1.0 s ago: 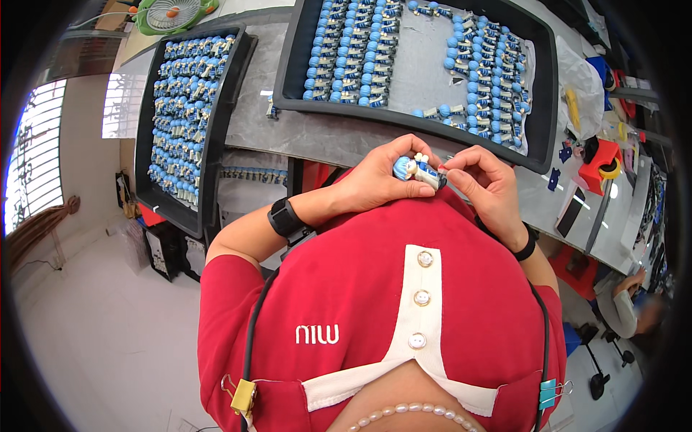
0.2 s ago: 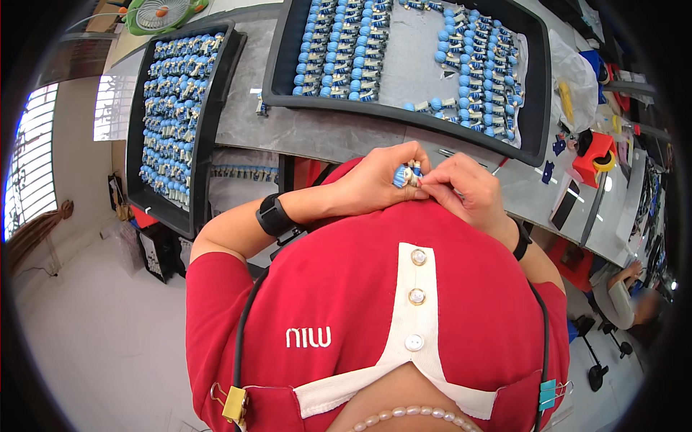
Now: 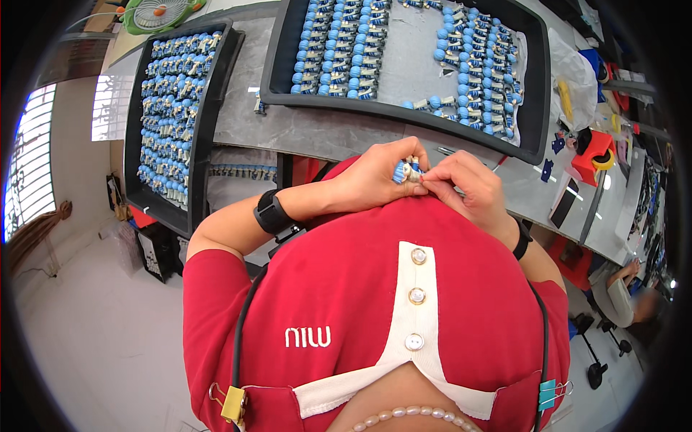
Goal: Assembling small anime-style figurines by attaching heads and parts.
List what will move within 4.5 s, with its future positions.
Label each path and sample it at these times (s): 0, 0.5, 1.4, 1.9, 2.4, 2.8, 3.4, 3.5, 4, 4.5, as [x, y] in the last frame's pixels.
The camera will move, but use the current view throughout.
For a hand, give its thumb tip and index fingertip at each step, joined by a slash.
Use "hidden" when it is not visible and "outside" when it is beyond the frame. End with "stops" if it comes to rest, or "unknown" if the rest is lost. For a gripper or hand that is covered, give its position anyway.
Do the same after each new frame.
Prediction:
blue-haired anime figurine: [408, 172] [408, 178] [411, 176] [406, 170] [407, 174] [411, 161] [407, 147] [408, 148] [409, 150] [389, 147]
left hand: [426, 191]/[421, 171] [427, 199]/[423, 175] [423, 195]/[421, 177] [421, 193]/[420, 174] [422, 196]/[419, 175] [424, 183]/[420, 148] [406, 138]/[422, 125] [405, 138]/[423, 125] [405, 145]/[423, 126] [387, 147]/[401, 124]
right hand: [428, 184]/[433, 177] [429, 186]/[434, 180] [441, 186]/[443, 180] [428, 184]/[431, 179] [434, 184]/[436, 181] [445, 168]/[439, 155] [430, 184]/[422, 165] [429, 184]/[422, 164] [443, 167]/[438, 150] [437, 169]/[437, 155]

